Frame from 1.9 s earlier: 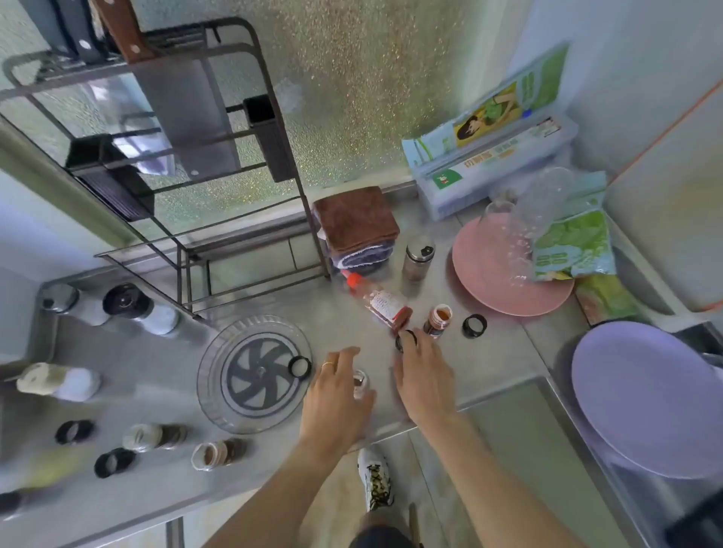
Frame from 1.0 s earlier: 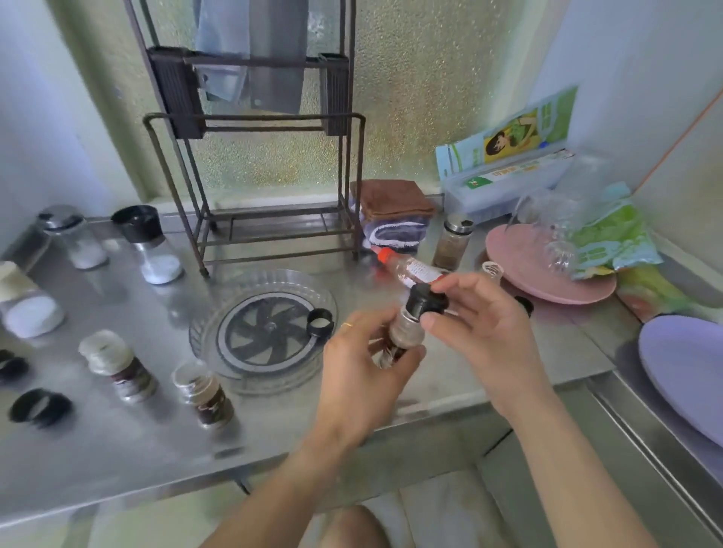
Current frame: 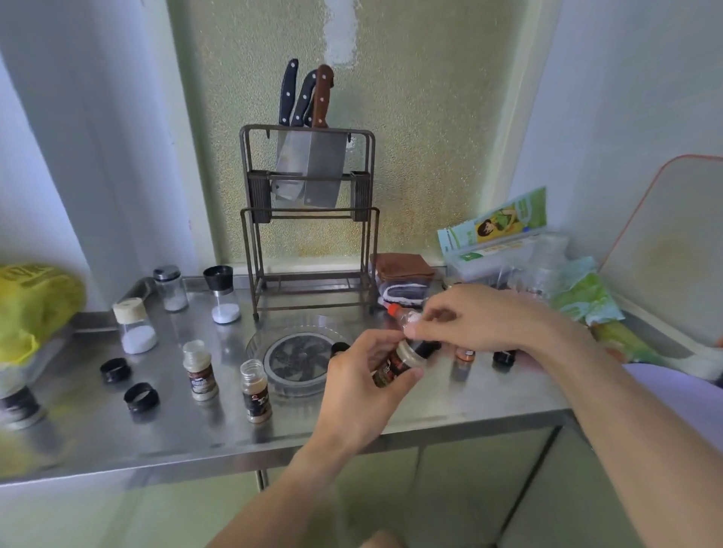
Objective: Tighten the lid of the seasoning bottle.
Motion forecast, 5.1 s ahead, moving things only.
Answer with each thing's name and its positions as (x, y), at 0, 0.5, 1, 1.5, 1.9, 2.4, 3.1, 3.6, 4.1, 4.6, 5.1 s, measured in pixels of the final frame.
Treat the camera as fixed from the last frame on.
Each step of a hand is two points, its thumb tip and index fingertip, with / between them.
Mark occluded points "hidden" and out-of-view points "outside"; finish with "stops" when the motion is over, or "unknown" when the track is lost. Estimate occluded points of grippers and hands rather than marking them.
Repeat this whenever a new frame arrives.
spice bottle with pale powder and dark label: (398, 362) (405, 360) stops
black bottle cap: (424, 343) (427, 340) (426, 335) (412, 334) stops
spice bottle with red powder: (464, 357) (464, 357) (464, 357) (464, 357) (464, 357) (487, 338) (454, 354) (412, 372) (398, 376) (392, 372) (402, 379)
black bottle cap: (504, 358) (504, 358) (504, 358) (504, 358) (504, 358) (541, 322) (478, 331) (438, 348) (428, 353) stops
left hand: (419, 371)/(402, 337) (423, 369)/(410, 340) (425, 360)/(418, 342) (424, 359)/(403, 332) (488, 345)/(471, 306) (494, 346)/(484, 328) (450, 346)/(459, 339) (403, 348)/(423, 371) (394, 348)/(415, 374) (412, 372)/(413, 369) (408, 366)/(420, 377)
right hand: (407, 336)/(416, 329) (418, 350)/(414, 325) (409, 344)/(417, 330) (456, 353)/(458, 344) (501, 360)/(507, 337) (531, 327)/(542, 309) (473, 332)/(472, 323) (440, 353)/(438, 333) (437, 367)/(418, 337) (425, 364)/(415, 343) (423, 362)/(414, 334)

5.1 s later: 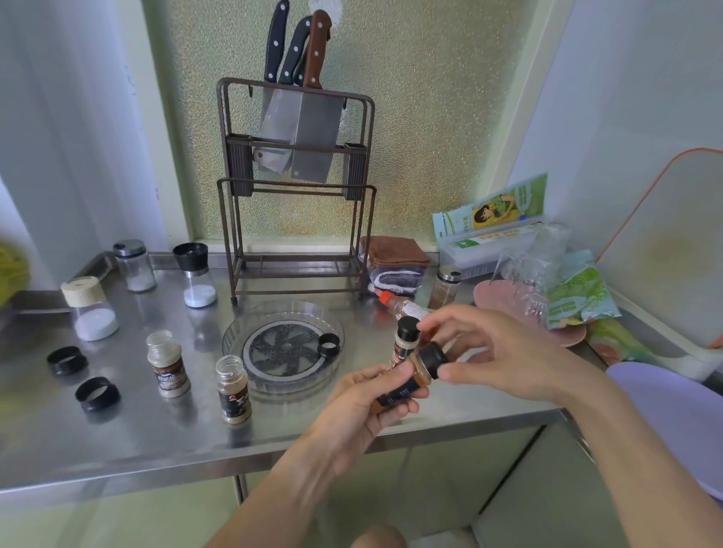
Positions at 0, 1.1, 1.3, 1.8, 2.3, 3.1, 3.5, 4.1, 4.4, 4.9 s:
spice bottle with red powder: (403, 384) (463, 358) (463, 358) (446, 360) stops
black bottle cap: (433, 359) (475, 334) (473, 335) stops
spice bottle with tan powder and black label: (233, 391) (233, 391) (233, 391) (233, 391) (229, 381) (238, 358) (236, 355) (246, 364) (265, 364) (330, 378)
black bottle cap: (329, 345) (329, 345) (329, 345) (329, 345) (299, 326) (267, 320) (272, 329) (277, 339) (285, 335) (343, 348)
left hand: (411, 370)/(421, 381) (436, 390)/(417, 359) (410, 382)/(400, 361) (253, 373)/(224, 355) (246, 387)/(218, 374) (223, 338)/(260, 347) (239, 358)/(251, 346) (249, 369)/(259, 352) (276, 377)/(264, 356) (345, 389)/(317, 376)
right hand: (430, 368)/(420, 336) (458, 357)/(473, 338) (458, 355)/(476, 342) (318, 340)/(318, 321) (294, 334)/(288, 310) (267, 337)/(253, 305) (265, 335)/(269, 322) (267, 351)/(269, 318) (271, 339)/(284, 324) (327, 356)/(342, 339)

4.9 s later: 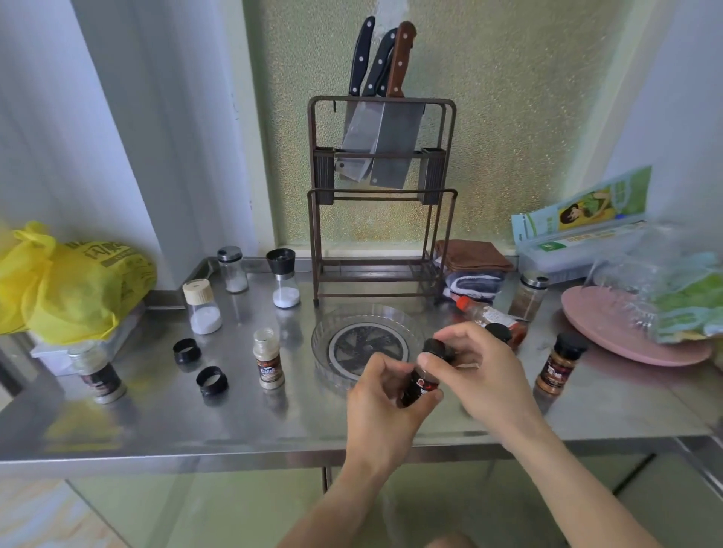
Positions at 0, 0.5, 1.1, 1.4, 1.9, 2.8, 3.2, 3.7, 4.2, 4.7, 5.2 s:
spice bottle with tan powder and black label: (420, 382) (437, 374) (438, 380) stops
spice bottle with beige powder and red-black label: (268, 359) (268, 359) (268, 359) (268, 359) (268, 359) (279, 339) (299, 343) (307, 352) (307, 354) stops
black bottle cap: (211, 382) (211, 382) (211, 382) (211, 382) (211, 382) (290, 303) (308, 309) (319, 321) (317, 324) (314, 326) (305, 325)
left hand: (438, 394)/(409, 379) (435, 374)/(428, 373) (342, 389)/(343, 370) (197, 384)/(191, 368) (150, 411)/(156, 372) (290, 345)/(278, 327) (310, 345)/(300, 320) (321, 351)/(303, 324) (319, 355)/(301, 326) (317, 355)/(299, 328) (312, 355)/(293, 330)
right hand: (420, 360)/(435, 344) (444, 366)/(451, 345) (425, 368)/(440, 333) (268, 394)/(267, 367) (207, 388)/(190, 371) (281, 321)/(284, 297) (310, 328)/(292, 294) (301, 328)/(314, 313) (301, 335)/(314, 324) (295, 335)/(309, 326) (305, 334)/(298, 312)

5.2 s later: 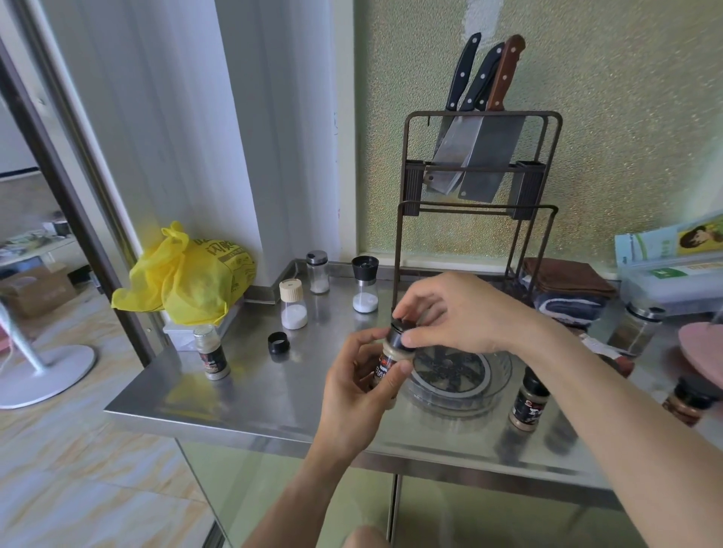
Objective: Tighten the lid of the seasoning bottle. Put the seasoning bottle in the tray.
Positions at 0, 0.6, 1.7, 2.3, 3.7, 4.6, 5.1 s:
spice bottle with beige powder and red-black label: (391, 360) (365, 371) (354, 360) stops
black bottle cap: (401, 333) (364, 336) (354, 333) stops
spice bottle with white powder and black label: (210, 354) (210, 354) (208, 348) (289, 331) (441, 363) (298, 374) (297, 368)
black bottle cap: (279, 343) (279, 343) (279, 343) (325, 265) (464, 332) (290, 346) (292, 345)
left hand: (409, 363)/(389, 336) (371, 363)/(355, 323) (227, 352)/(198, 347) (304, 345)/(284, 320) (447, 365)/(445, 351) (312, 374)/(288, 361) (380, 342)/(366, 319)
right hand: (403, 342)/(397, 320) (353, 354)/(356, 330) (285, 355)/(266, 336) (308, 271)/(324, 261) (473, 344)/(454, 320) (360, 373)/(360, 345) (557, 301)/(558, 286)

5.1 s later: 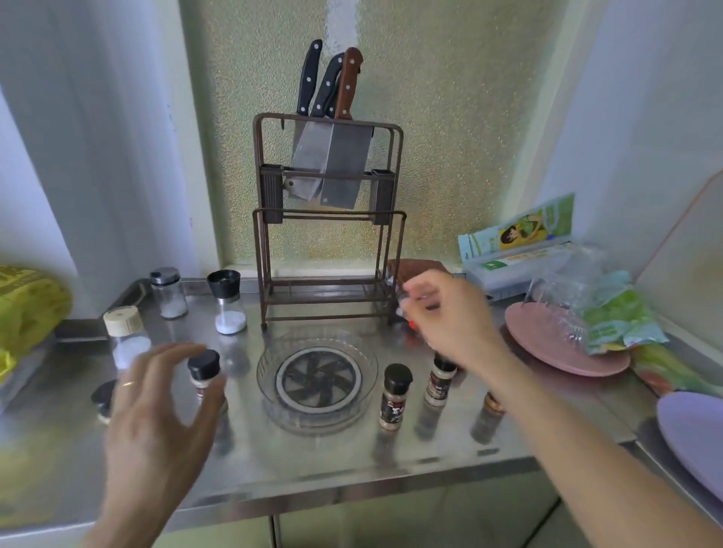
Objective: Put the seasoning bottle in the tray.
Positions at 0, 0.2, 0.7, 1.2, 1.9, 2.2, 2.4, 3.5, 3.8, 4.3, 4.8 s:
sauce squeeze bottle with red nozzle: (435, 334) (435, 334) (434, 320) (302, 319) (310, 309) (316, 321) stops
glass salt shaker with metal lid: (169, 293) (169, 293) (169, 293) (169, 293) (171, 293) (154, 293) (147, 278) (278, 327) (287, 338) stops
salt grinder with black top: (227, 302) (227, 302) (227, 302) (227, 302) (227, 302) (227, 302) (221, 300) (332, 340) (364, 318) (352, 322) (351, 332)
left hand: (222, 374)/(201, 351) (295, 388)/(291, 377) (305, 389)/(300, 393) (235, 310)/(228, 306) (172, 297)/(175, 270) (160, 291)/(159, 269) (153, 277)/(154, 251) (283, 321)/(288, 293) (290, 334)/(294, 304) (290, 331)/(298, 302) (291, 311)/(289, 275)
right hand: (402, 303)/(404, 288) (426, 315)/(443, 313) (434, 327)/(440, 320) (292, 323)/(299, 312) (280, 306)/(304, 278) (203, 292)/(214, 257) (216, 299)/(225, 268) (311, 342)/(343, 302) (349, 317)/(381, 278) (344, 319)/(368, 284) (341, 332)/(371, 288)

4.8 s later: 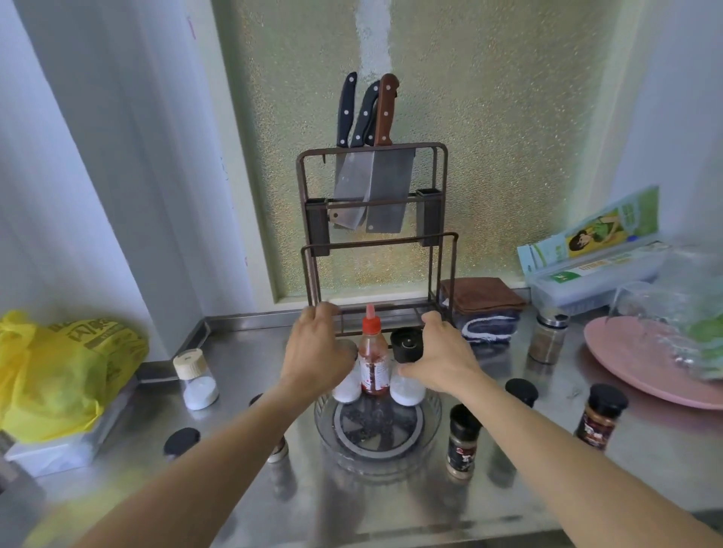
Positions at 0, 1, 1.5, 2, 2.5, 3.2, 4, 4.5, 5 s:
spice bottle with tan powder and black label: (461, 453) (461, 453) (461, 453) (461, 453) (461, 453) (461, 453) (461, 453) (455, 446) (449, 440)
black bottle cap: (465, 420) (465, 420) (465, 420) (465, 420) (465, 420) (465, 420) (465, 420) (465, 420) (452, 412)
metal-lidded jar of brown spice: (548, 337) (549, 330) (540, 296) (349, 358) (327, 404) (326, 381) stops
salt shaker with cream lid: (197, 380) (197, 380) (197, 380) (197, 380) (197, 380) (196, 358) (351, 417) (341, 426) (341, 426)
left hand: (344, 350)/(340, 312) (539, 329)/(532, 321) (542, 303)/(532, 282) (301, 322)/(335, 318) (264, 368)/(294, 353) (208, 358)/(192, 332) (356, 414)/(338, 384) (350, 448)/(356, 420) (426, 475)/(441, 423)
right hand: (397, 369)/(426, 318) (546, 326)/(546, 308) (526, 294)/(538, 268) (334, 351)/(355, 314) (318, 395)/(330, 368) (291, 401)/(302, 367) (342, 434)/(359, 395) (393, 455)/(402, 422) (443, 441)/(459, 418)

